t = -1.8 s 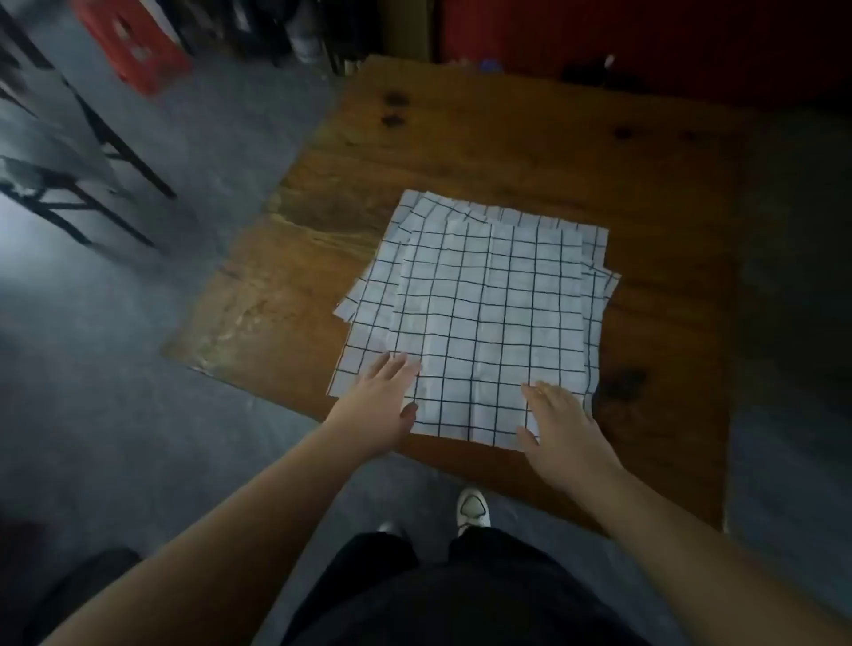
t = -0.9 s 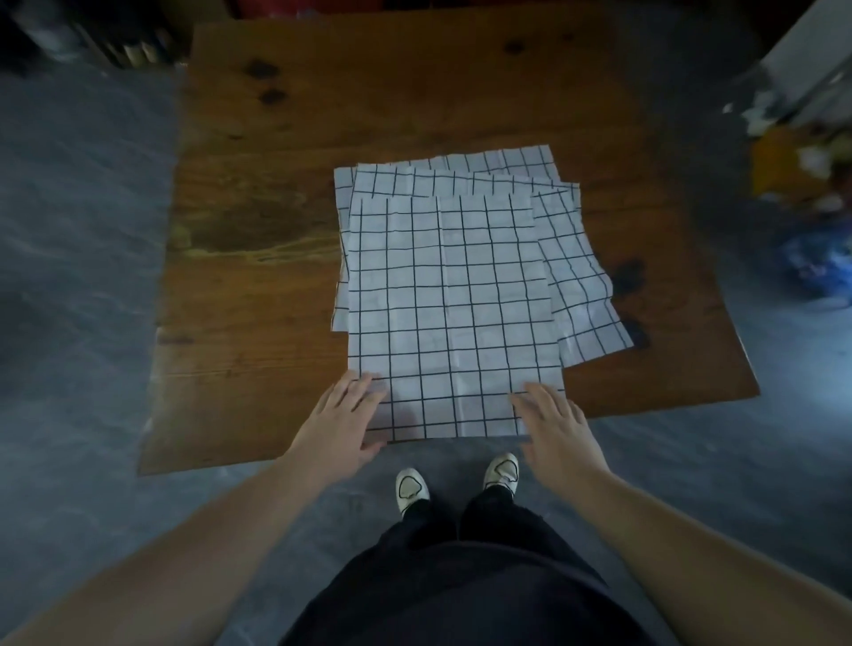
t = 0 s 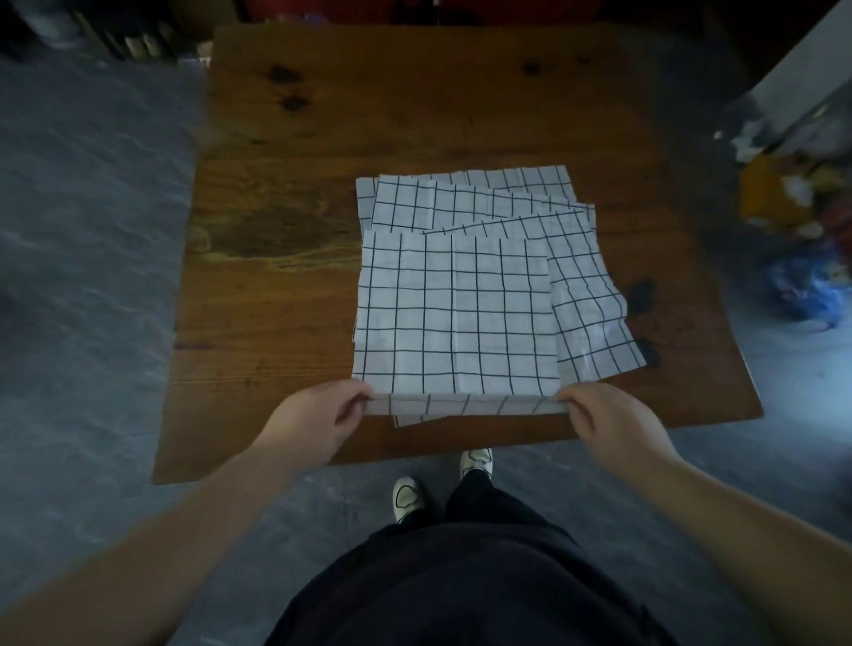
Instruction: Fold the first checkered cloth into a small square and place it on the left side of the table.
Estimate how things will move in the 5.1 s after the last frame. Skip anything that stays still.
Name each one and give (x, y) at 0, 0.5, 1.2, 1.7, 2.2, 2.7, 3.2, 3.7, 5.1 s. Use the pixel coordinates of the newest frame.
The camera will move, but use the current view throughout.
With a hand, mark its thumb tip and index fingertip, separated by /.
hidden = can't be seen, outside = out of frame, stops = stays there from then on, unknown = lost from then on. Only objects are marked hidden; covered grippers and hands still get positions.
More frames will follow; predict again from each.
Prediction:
white checkered cloth: (457, 324) (456, 286) (459, 276) (461, 280) (454, 290) (449, 304) (438, 307) (435, 297) (440, 300)
left hand: (359, 404)/(374, 398) (373, 227)/(377, 229) (360, 203)/(363, 232) (360, 308)/(363, 277) (358, 304)/(356, 320) (361, 341)/(356, 348) (395, 344)/(406, 328) (392, 339)/(401, 315) (398, 400)/(383, 351)
right hand: (571, 402)/(555, 395) (554, 245)/(550, 252) (526, 249)/(532, 229) (508, 355)/(500, 326) (527, 362)/(520, 328) (503, 351)/(489, 325) (436, 272)/(425, 259) (442, 254)/(435, 223) (497, 375)/(504, 337)

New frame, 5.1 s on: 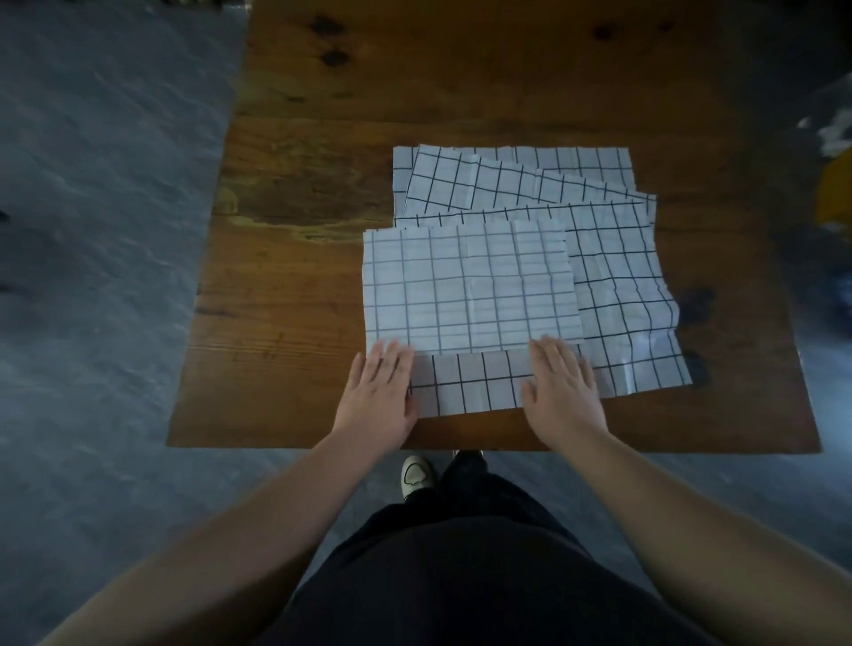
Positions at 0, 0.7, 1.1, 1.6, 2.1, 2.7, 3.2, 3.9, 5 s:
white checkered cloth: (471, 288) (471, 288) (472, 288) (476, 288) (431, 276) (419, 291) (422, 288) (433, 278) outside
left hand: (417, 392)/(406, 338) (435, 376)/(440, 340) (466, 328)/(462, 276) (469, 345)/(471, 278) (430, 328)/(434, 270) (350, 353)/(381, 311) (365, 369)/(396, 334) (392, 298)/(418, 268) unknown
right hand: (526, 376)/(537, 335) (574, 341)/(580, 319) (560, 332)/(584, 313) (568, 311)/(570, 313) (461, 314)/(469, 309) (438, 359)/(425, 331) (471, 343)/(485, 332) (485, 302)/(483, 299) unknown

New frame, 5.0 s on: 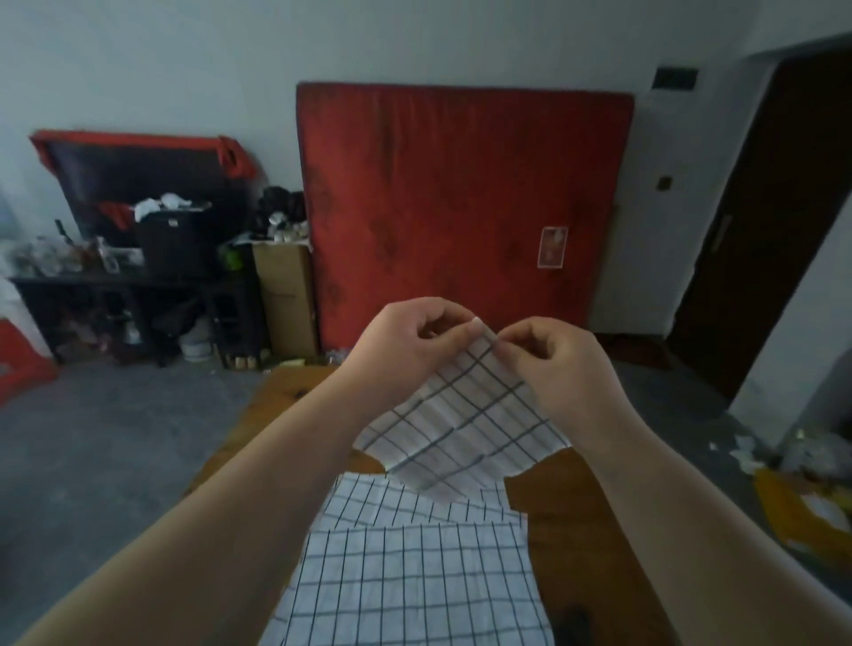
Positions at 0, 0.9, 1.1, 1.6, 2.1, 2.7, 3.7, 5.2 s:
white checkered cloth: (463, 420) (480, 325) (496, 326) (502, 364) (519, 362) (510, 353) (491, 339) (501, 392)
left hand: (475, 323)/(479, 330) (468, 172)/(474, 186) (501, 193)/(507, 206) (523, 238)/(520, 254) (454, 340)/(461, 345) (384, 368)/(423, 334) (441, 293)/(451, 293) (489, 294)/(494, 294)
right hand: (493, 340)/(489, 345) (634, 297)/(630, 291) (618, 267)/(610, 255) (522, 239)/(530, 248) (550, 238)/(550, 248) (538, 248)/(538, 256) (558, 341)/(525, 345) (511, 327)/(501, 330)

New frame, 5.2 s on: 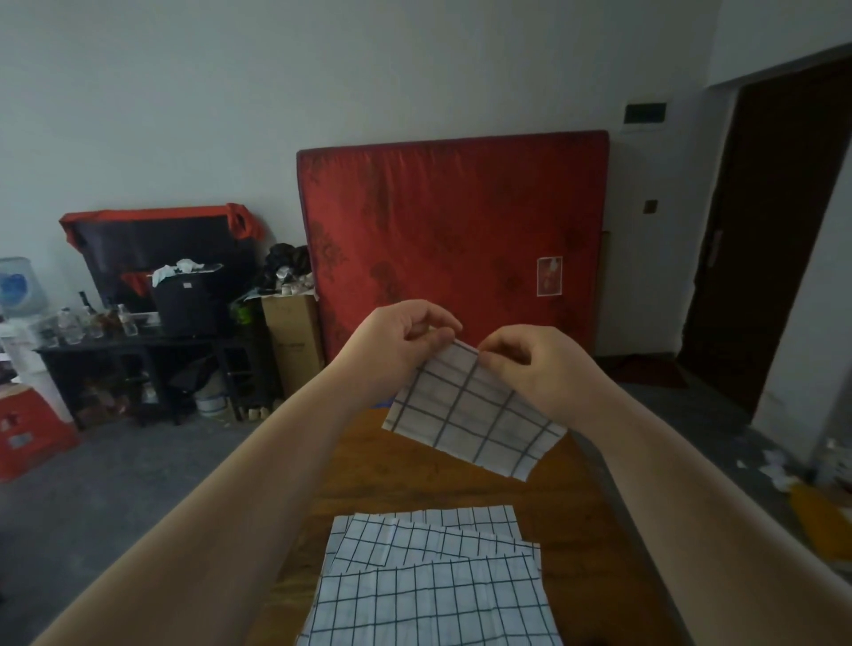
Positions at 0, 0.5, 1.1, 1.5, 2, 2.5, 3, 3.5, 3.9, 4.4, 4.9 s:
white checkered cloth: (473, 413) (475, 388) (471, 400) (455, 414) (464, 407) (471, 406) (483, 412) (444, 375) (453, 390) (432, 389) (428, 388)
left hand: (455, 327)/(459, 326) (432, 311)/(442, 320) (440, 329)/(451, 333) (440, 326)/(447, 328) (426, 330)/(431, 332) (459, 332)/(463, 339) (478, 322)/(484, 333) (412, 278)/(416, 292) (454, 306)/(455, 321) (410, 291)/(414, 305) (417, 299)/(421, 313)
right hand: (477, 354)/(469, 358) (491, 346)/(484, 354) (500, 323)/(489, 322) (479, 335)/(473, 344) (488, 334)/(476, 346) (495, 336)/(481, 339) (492, 341)/(478, 354) (524, 369)/(519, 385) (506, 346)/(497, 343) (499, 374)/(489, 388) (496, 374)/(489, 354)

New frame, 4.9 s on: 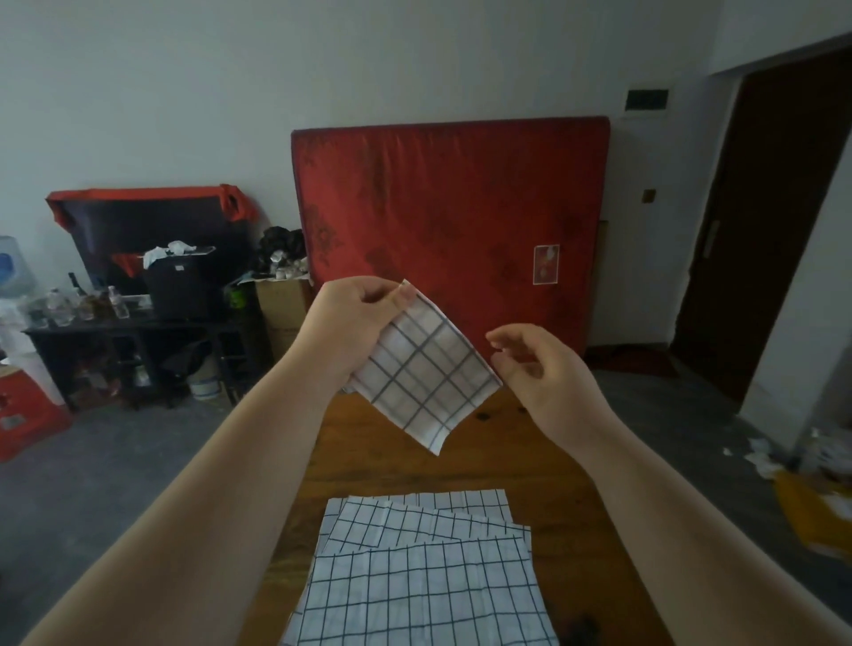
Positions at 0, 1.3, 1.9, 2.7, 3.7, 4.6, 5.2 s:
white checkered cloth: (423, 370) (465, 427) (479, 401) (488, 407) (460, 463) (305, 473) outside
left hand: (414, 280)/(417, 295) (474, 362)/(470, 357) (447, 344)/(451, 319) (454, 341)/(460, 345) (460, 396)/(460, 416) (254, 465)/(266, 472) (534, 618)/(553, 639)
right hand: (492, 357)/(486, 337) (481, 365)/(471, 355) (504, 340)/(502, 336) (510, 340)/(503, 345) (458, 377)/(452, 393) (346, 469)/(342, 465) outside

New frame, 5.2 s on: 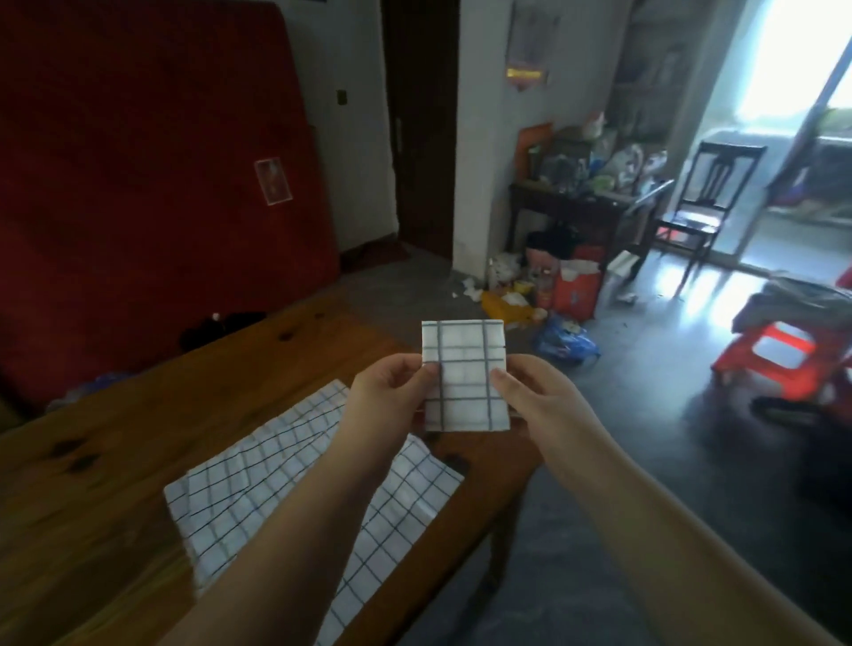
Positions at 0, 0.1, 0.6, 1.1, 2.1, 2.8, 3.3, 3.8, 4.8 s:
white checkered cloth: (465, 376) (524, 363) (765, 280) (718, 210) (503, 146) (359, 156) (282, 177) (240, 214) (304, 306)
left hand: (431, 364)/(444, 369) (496, 350)/(504, 354) (736, 279)/(736, 281) (693, 209)/(695, 213) (493, 150)/(494, 152) (353, 160)/(356, 156) (280, 182)/(281, 182) (247, 217)/(247, 219) (314, 304)/(317, 305)
right hand: (488, 367)/(485, 361) (545, 363)/(541, 358) (791, 284)/(783, 282) (737, 212)/(732, 212) (511, 143)/(509, 145) (366, 156)/(363, 156) (286, 176)/(286, 175) (239, 213)/(241, 211) (293, 307)/(290, 311)

